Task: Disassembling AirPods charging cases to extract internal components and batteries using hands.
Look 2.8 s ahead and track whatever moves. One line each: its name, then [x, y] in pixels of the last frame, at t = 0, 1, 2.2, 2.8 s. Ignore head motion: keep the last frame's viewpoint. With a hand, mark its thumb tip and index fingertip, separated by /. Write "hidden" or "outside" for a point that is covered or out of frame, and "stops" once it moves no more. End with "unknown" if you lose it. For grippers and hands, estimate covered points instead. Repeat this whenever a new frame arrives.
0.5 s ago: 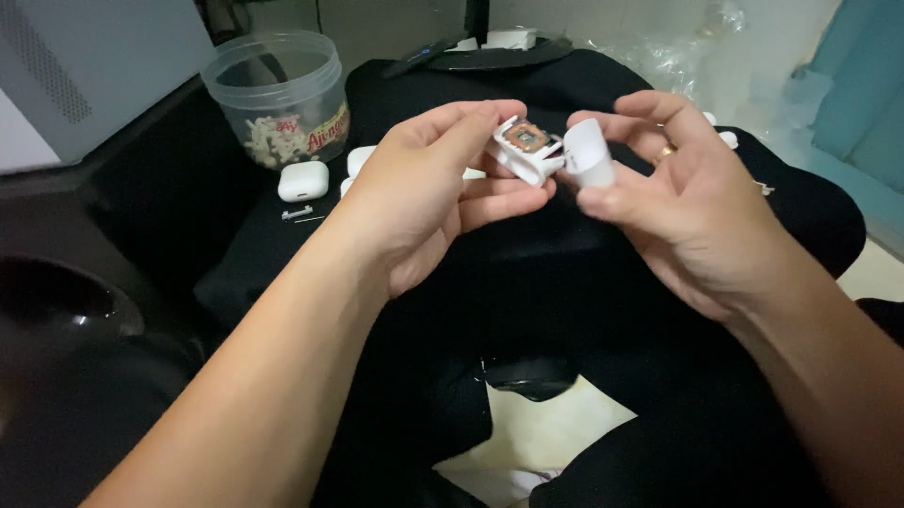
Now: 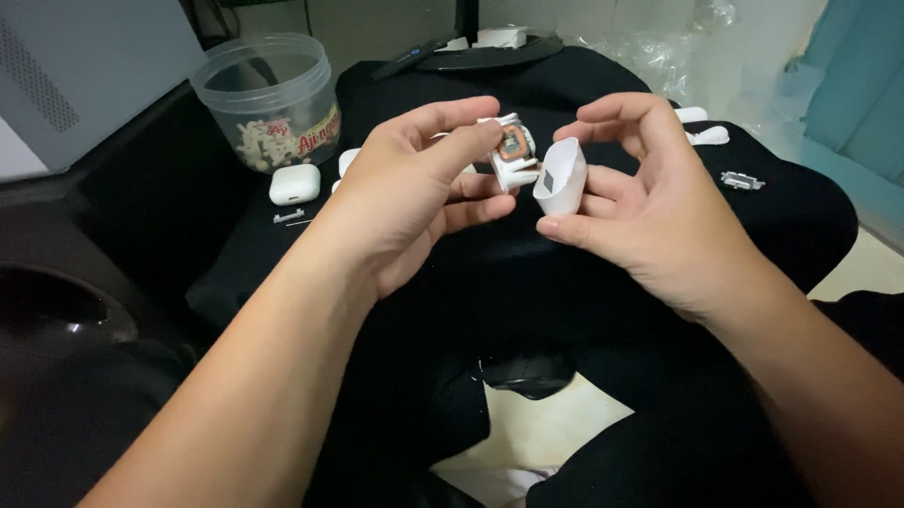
AirPods case inner assembly with copper coil: [513, 152] [522, 174] [585, 169] [771, 77]
white AirPods case outer shell: [561, 176] [547, 195] [595, 201] [763, 119]
left hand: [494, 131]/[500, 109] [524, 162]/[524, 157] [573, 201]/[581, 139] [714, 129]/[697, 87]
right hand: [561, 236]/[588, 117] [534, 251]/[568, 123] [627, 140]/[529, 172] [852, 42]/[729, 1]

